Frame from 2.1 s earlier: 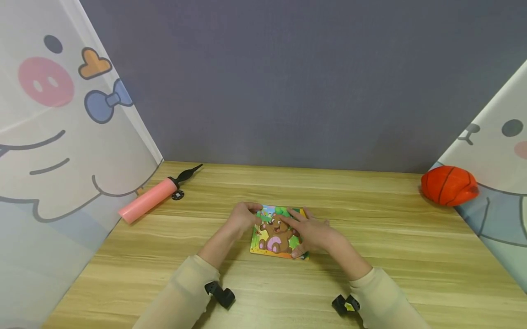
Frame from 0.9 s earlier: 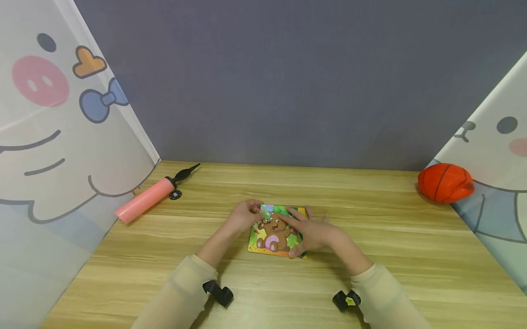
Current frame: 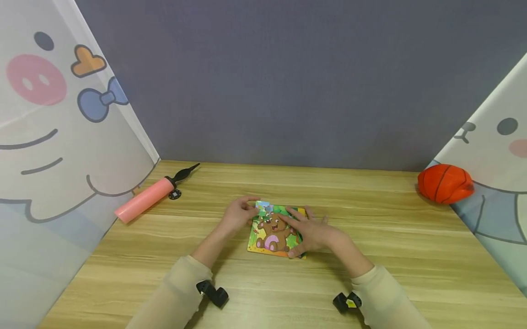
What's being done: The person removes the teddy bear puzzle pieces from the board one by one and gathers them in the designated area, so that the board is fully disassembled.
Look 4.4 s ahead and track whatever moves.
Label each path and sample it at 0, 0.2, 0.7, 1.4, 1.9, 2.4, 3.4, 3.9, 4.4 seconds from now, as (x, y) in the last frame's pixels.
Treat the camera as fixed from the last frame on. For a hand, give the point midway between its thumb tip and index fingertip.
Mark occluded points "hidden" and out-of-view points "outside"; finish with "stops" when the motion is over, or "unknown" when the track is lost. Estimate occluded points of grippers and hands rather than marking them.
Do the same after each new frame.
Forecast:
blue sky and green puzzle piece: (263, 209) (260, 208) (246, 211) (228, 211) (217, 212) (198, 211) (187, 210) stops
left hand: (258, 208) (255, 207) (241, 209) (222, 210) (209, 210) (189, 209) (177, 206) (185, 203) (220, 204)
right hand: (283, 237) (284, 237) (286, 236) (293, 233) stops

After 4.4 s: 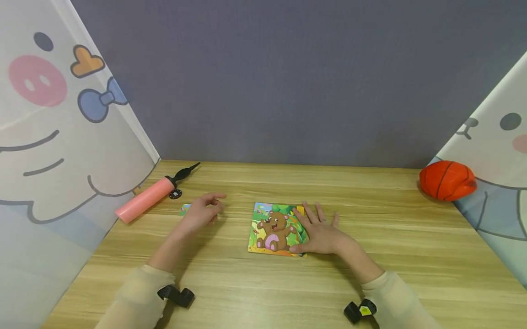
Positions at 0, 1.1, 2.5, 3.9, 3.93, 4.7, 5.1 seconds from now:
brown bear head puzzle piece: (279, 211) (279, 211) (279, 211) (278, 211) (278, 211) (271, 209) (263, 209)
left hand: (221, 203) (256, 209) (271, 221) (269, 213) (269, 212) (262, 211) (253, 210)

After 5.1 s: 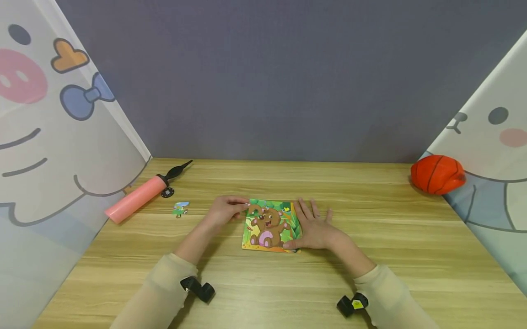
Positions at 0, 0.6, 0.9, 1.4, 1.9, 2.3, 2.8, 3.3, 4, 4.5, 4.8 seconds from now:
brown bear head puzzle piece: (257, 207) (241, 207) (233, 207) (220, 207) (213, 207) (209, 207) (204, 207) stops
left hand: (247, 208) (230, 207) (220, 207) (207, 207) (199, 207) (195, 206) (191, 207) (188, 203) (219, 202) (239, 206) (250, 208)

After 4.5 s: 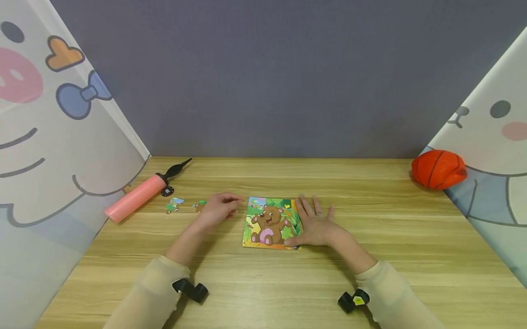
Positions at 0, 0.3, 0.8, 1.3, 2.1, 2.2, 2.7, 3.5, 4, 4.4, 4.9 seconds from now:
green puzzle piece with yellow flower: (288, 207) (288, 207) (288, 207) (288, 207) (288, 207) (288, 207) (288, 207) (287, 207) (283, 206) (272, 205) (256, 204)
left hand: (240, 204) (250, 206) (267, 208) (277, 210) (281, 210) (280, 210) (282, 209) (283, 210) (279, 207) (265, 206) (249, 205)

